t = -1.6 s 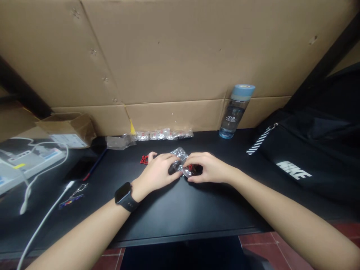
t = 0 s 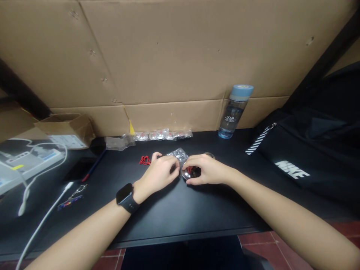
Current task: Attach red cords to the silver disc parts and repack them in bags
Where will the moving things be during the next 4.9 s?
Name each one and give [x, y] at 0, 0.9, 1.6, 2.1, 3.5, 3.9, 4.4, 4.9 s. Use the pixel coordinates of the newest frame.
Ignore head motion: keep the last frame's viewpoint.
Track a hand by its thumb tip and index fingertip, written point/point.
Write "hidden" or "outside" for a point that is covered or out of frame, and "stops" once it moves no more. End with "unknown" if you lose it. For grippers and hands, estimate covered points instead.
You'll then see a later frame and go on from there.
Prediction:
silver disc with red cord: [187, 173] [186, 171] [186, 172] [186, 172] [184, 168] stops
left hand: [177, 167]/[179, 170] [178, 167]/[179, 170] [179, 167]/[179, 170] [179, 167]/[179, 170] [179, 166]/[181, 164] stops
right hand: [188, 183]/[184, 173] [186, 181]/[183, 171] [194, 178]/[184, 172] [193, 179]/[183, 171] [189, 172]/[183, 168] [189, 172]/[184, 169] [189, 171]/[184, 168] [192, 169]/[182, 166]

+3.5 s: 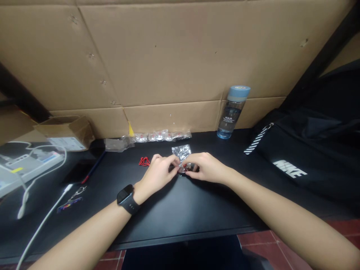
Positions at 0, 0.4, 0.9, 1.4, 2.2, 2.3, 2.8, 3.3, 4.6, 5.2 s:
small clear plastic bag: [181, 154] [182, 155] [183, 154] [183, 154] [181, 154] [182, 155] [180, 157] [181, 157] [182, 160] [183, 162]

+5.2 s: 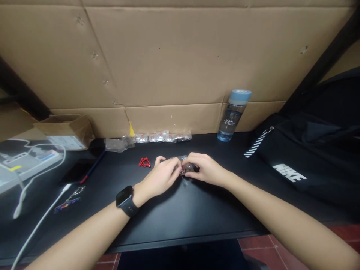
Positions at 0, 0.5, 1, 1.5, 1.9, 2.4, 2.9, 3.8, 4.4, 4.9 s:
small clear plastic bag: [183, 164] [187, 171] [183, 168] [181, 167] [182, 162] [184, 165] [183, 165] [181, 168] stops
silver disc with red cord: [185, 170] [184, 171] [181, 169] [180, 168] [182, 162] [183, 167] [182, 166] [181, 170] [180, 172] [178, 172]
left hand: [180, 167]/[180, 171] [177, 187]/[187, 174] [184, 178]/[185, 171] [187, 180]/[184, 167] [179, 163]/[177, 164] [179, 165]/[177, 163] [178, 170]/[175, 171] [178, 171]/[181, 162] [175, 168]/[177, 156] [172, 165]/[176, 163]
right hand: [186, 174]/[183, 168] [199, 169]/[187, 170] [189, 169]/[189, 170] [188, 161]/[189, 162] [188, 163]/[188, 163] [188, 165]/[189, 165] [190, 168]/[191, 169] [188, 170]/[189, 173] [186, 171]/[186, 169] [186, 171]/[182, 167]

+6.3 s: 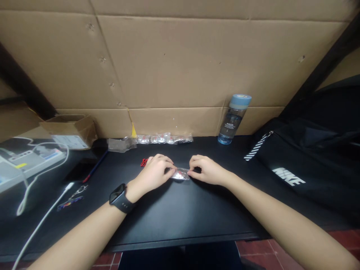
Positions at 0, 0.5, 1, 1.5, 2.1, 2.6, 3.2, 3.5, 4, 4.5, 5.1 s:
small clear plastic bag: [180, 174] [181, 177] [180, 185] [181, 185] [180, 181] [179, 179] [177, 171] [177, 171] [178, 170] [178, 164] [175, 163]
silver disc with red cord: [179, 175] [181, 178] [180, 184] [181, 185] [180, 181] [179, 178] [176, 171] [176, 171] [177, 170] [178, 166] [175, 163]
left hand: [176, 170]/[178, 171] [178, 175]/[183, 171] [178, 177]/[184, 172] [178, 180]/[184, 179] [178, 175]/[181, 171] [181, 185]/[182, 174] [179, 176]/[175, 169] [179, 177]/[177, 168] [182, 181]/[183, 163] [181, 174]/[181, 153] [177, 171]/[177, 157]
right hand: [189, 173]/[193, 175] [188, 173]/[184, 170] [193, 165]/[189, 163] [193, 166]/[189, 164] [187, 177]/[184, 167] [187, 185]/[183, 171] [187, 178]/[182, 170] [187, 177]/[181, 169] [185, 175]/[181, 166] [187, 166]/[186, 151] [190, 166]/[186, 149]

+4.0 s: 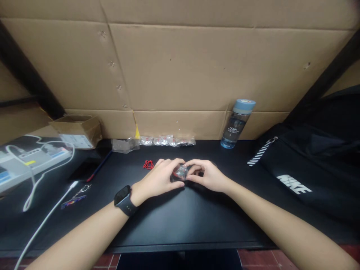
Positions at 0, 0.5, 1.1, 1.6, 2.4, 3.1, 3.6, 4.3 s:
small clear plastic bag: [181, 173] [181, 167] [178, 166] [162, 148] [145, 140] [144, 144] [155, 140] [149, 143]
silver disc with red cord: [179, 173] [181, 169] [177, 166] [161, 149] [145, 140] hidden hidden hidden
left hand: [184, 185]/[186, 166] [184, 177]/[184, 156] [179, 174]/[180, 160] [162, 156]/[157, 155] [149, 142]/[149, 138] [144, 150]/[146, 146] [152, 141]/[156, 142] [152, 148]/[156, 147]
right hand: [187, 179]/[183, 169] [189, 169]/[189, 154] [192, 170]/[189, 152] [193, 168]/[189, 157] [229, 135]/[228, 134] [210, 173]/[205, 164] [213, 171]/[206, 164] [217, 170]/[205, 162]

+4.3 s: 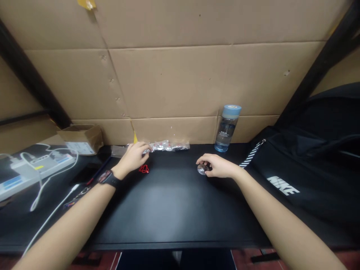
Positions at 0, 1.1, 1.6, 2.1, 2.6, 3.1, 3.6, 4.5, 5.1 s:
silver disc: [202, 169] [204, 166] [189, 170] [171, 182] [185, 182] [184, 177] [186, 176] [182, 173] [184, 173]
red cord: [145, 170] [152, 167] [167, 170] [166, 169] [161, 169] [159, 174] [165, 172] [175, 168] [176, 174]
left hand: [148, 153]/[151, 152] [155, 167]/[154, 168] [172, 173]/[168, 172] [170, 171]/[167, 171] [167, 174]/[165, 172] [161, 178]/[162, 176] [166, 173]/[165, 175] [175, 169]/[177, 170] [178, 176]/[179, 176]
right hand: [208, 173]/[198, 166] [204, 170]/[199, 162] [186, 177]/[183, 164] [180, 189]/[171, 184] [180, 191]/[178, 181] [183, 184]/[178, 175] [183, 184]/[182, 181] [178, 181]/[177, 163] [178, 181]/[176, 165]

